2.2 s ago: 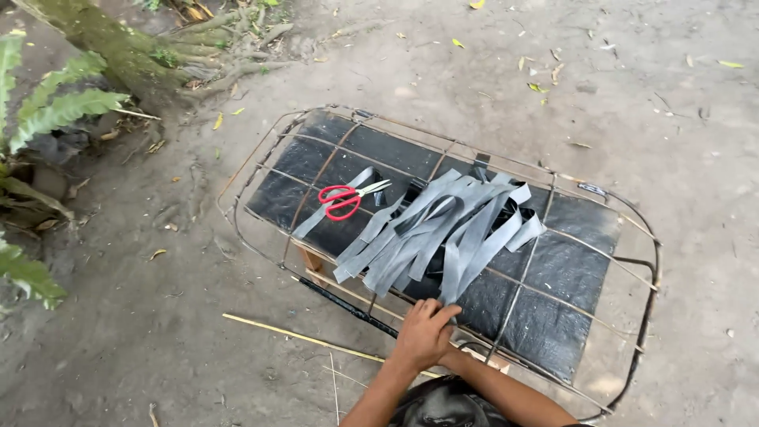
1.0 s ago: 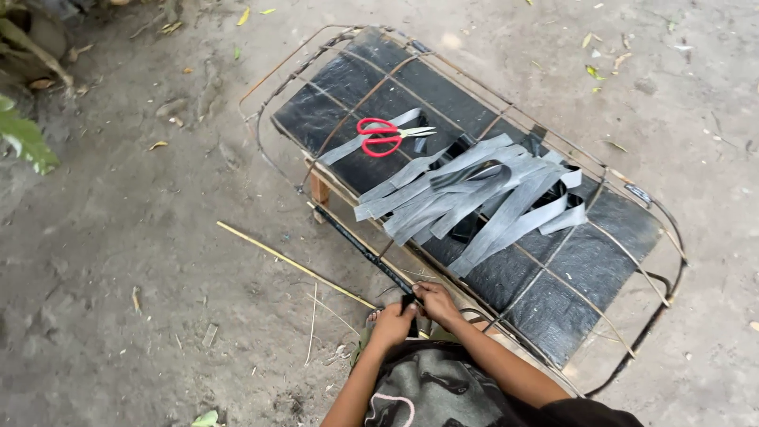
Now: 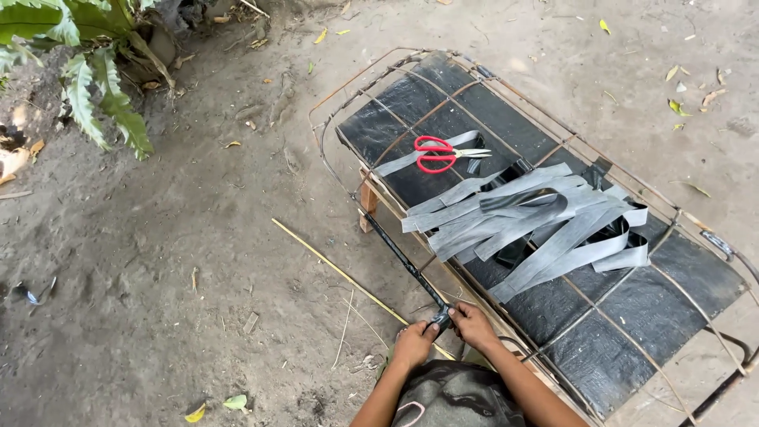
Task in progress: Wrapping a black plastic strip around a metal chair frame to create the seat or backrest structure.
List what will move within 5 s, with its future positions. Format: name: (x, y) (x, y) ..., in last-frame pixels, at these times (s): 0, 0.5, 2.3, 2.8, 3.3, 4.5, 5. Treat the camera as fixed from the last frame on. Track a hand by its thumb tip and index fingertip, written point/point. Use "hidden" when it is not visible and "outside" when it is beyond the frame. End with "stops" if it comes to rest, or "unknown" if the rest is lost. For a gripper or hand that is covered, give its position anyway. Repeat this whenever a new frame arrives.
black-grey plastic strip: (440, 319) (443, 320) hidden hidden hidden (437, 329) (460, 306)
metal wire chair frame: (528, 231) (523, 228) hidden hidden (507, 199) (501, 218) (504, 219)

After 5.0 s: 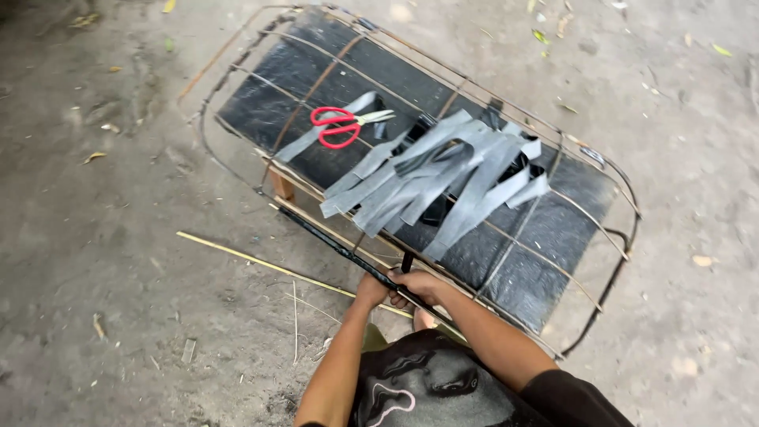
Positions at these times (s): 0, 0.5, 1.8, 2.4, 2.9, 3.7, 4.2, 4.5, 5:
black-grey plastic strip: (401, 270) (423, 303) (389, 285) (412, 299) (411, 307) (400, 288) (400, 284) (401, 282) (401, 278)
metal wire chair frame: (421, 176) (430, 185) (431, 181) (435, 179) (435, 184) (407, 175) (418, 165) (425, 157) (401, 165)
left hand: (395, 276)/(394, 281) (405, 283)/(409, 300) (402, 281)/(398, 293) (399, 290)/(401, 291) (404, 296)/(407, 293) (396, 296)/(397, 291) unknown
right hand: (386, 271)/(389, 293) (401, 327)/(416, 334) (408, 306)/(410, 308) (413, 331)/(413, 307) (411, 291)/(409, 294) (405, 295)/(405, 306) unknown

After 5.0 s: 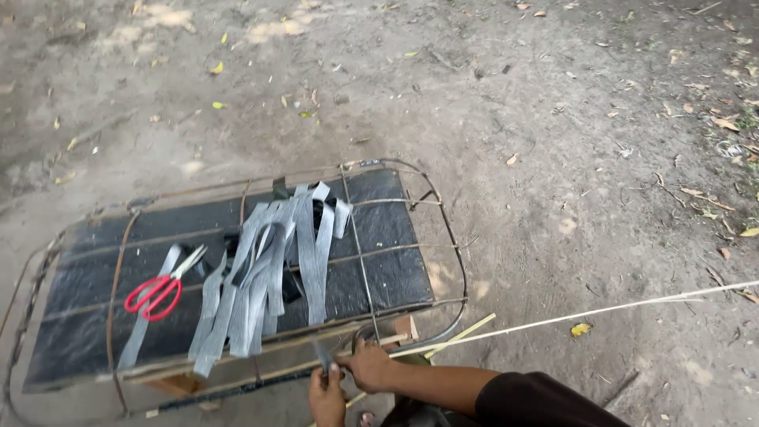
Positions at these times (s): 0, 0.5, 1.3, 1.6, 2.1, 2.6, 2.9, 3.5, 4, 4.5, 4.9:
black-grey plastic strip: (324, 359) (341, 379) (340, 365) (346, 361) (342, 369) (348, 369) (350, 362) (342, 364) (348, 370) (344, 371) (358, 374)
metal wire chair frame: (243, 279) (258, 272) (264, 273) (260, 277) (251, 277) (251, 278) (254, 270) (254, 276) (246, 276) (268, 278) (272, 271)
long thin bamboo strip: (557, 317) (478, 333) hidden hidden hidden hidden hidden (458, 346) (496, 342) hidden hidden
left hand: (331, 365)/(337, 369) (342, 388)/(366, 408) (351, 359)/(352, 361) (348, 365)/(352, 363) (347, 368)/(356, 374) (353, 375)/(368, 382) (357, 367)/(364, 369) (347, 359)/(361, 378) (348, 373)/(365, 380) (351, 365)/(372, 371) (365, 380)/(382, 382)
right hand: (354, 371)/(333, 358) (348, 365)/(333, 356) (342, 361)/(331, 361) (348, 358)/(356, 355) (360, 390)/(349, 380) (347, 365)/(328, 361) (344, 356)/(335, 361) (368, 378)/(367, 375) (370, 354)/(388, 355) (360, 365)/(360, 370) (360, 362)/(371, 369)

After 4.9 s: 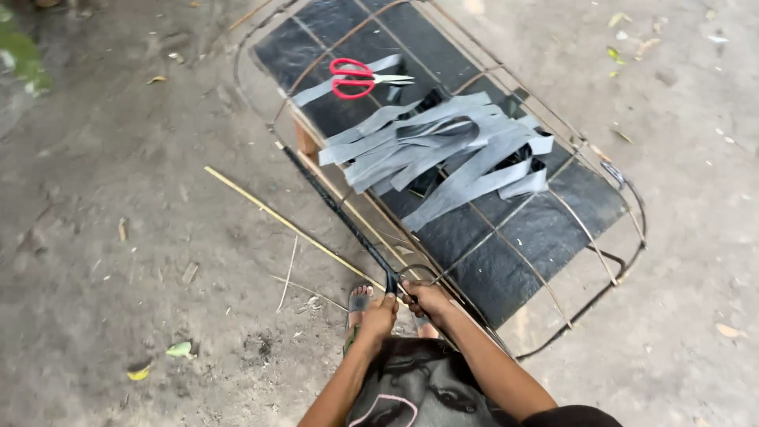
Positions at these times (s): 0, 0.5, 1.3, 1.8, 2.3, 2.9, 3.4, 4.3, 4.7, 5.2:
black-grey plastic strip: (391, 282) (389, 273) (380, 269) (373, 270) (391, 272) stops
black-grey plastic strip: (470, 176) (470, 176) (470, 176) (470, 176) (470, 176) (454, 165) (377, 286) (406, 280) (413, 272) (419, 274)
long thin bamboo strip: hidden hidden (496, 405) outside (512, 424) outside outside outside (513, 421) outside
left hand: (390, 293)/(397, 309) (400, 285)/(398, 278) (399, 284)/(397, 294) (388, 286)/(375, 287) (421, 226)/(408, 214) (431, 178)/(416, 188) (370, 285)/(376, 275) (405, 280)/(399, 282) (401, 281)/(395, 282) (422, 263)/(414, 276)

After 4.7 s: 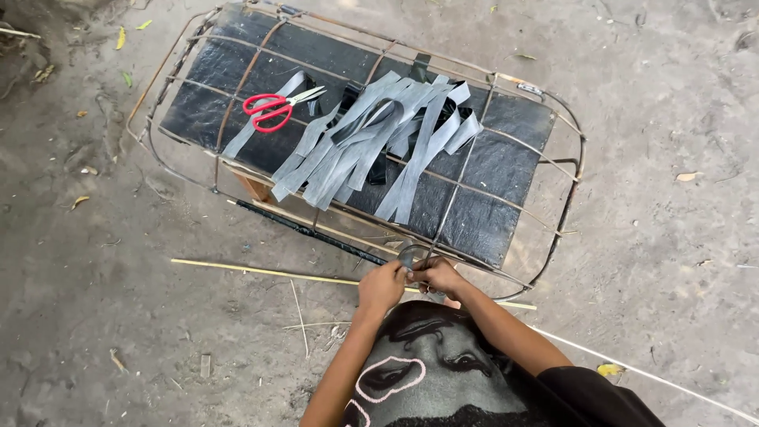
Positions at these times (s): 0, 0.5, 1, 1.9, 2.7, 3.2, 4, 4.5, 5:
black-grey plastic strip: (410, 257) (416, 256) (402, 293) (412, 271) (423, 297) (419, 274) (428, 291) (429, 282) (436, 274)
long thin bamboo strip: (557, 339) (569, 344) hidden hidden hidden hidden hidden (506, 312) (502, 311)
left hand: (404, 271)/(399, 274) (414, 246)/(413, 260) (400, 305)/(407, 333) (413, 269)/(410, 268) (419, 310)/(428, 337) (430, 277)/(422, 277) (429, 302)/(439, 305) (439, 284)/(436, 287) (444, 277)/(433, 275)
right hand: (409, 277)/(408, 275) (411, 278)/(411, 270) (411, 278)/(411, 273) (420, 285)/(410, 280) (427, 271)/(429, 281) (425, 269)/(430, 282) (437, 278)/(445, 296) (428, 273)/(434, 299) (443, 282)/(450, 294)

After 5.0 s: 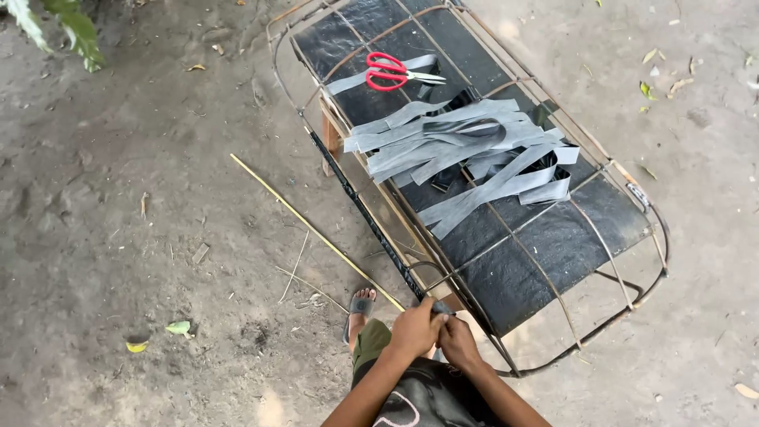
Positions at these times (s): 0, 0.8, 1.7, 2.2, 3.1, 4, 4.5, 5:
black-grey plastic strip: (440, 308) (426, 319) (444, 342) (432, 329) (443, 329) (445, 330) stops
left hand: (445, 316)/(437, 308) (430, 327)/(425, 351) (447, 319)/(444, 344) (430, 337)/(428, 368) (440, 312)/(444, 338) (449, 339)/(444, 341) (441, 331)/(441, 344) (450, 344)/(451, 355)
right hand: (440, 320)/(441, 336) (436, 319)/(439, 338) (443, 327)/(433, 333) (447, 317)/(443, 340) (452, 345)/(446, 343) (454, 317)/(449, 344) (454, 344)/(456, 342) (463, 348)/(457, 341)

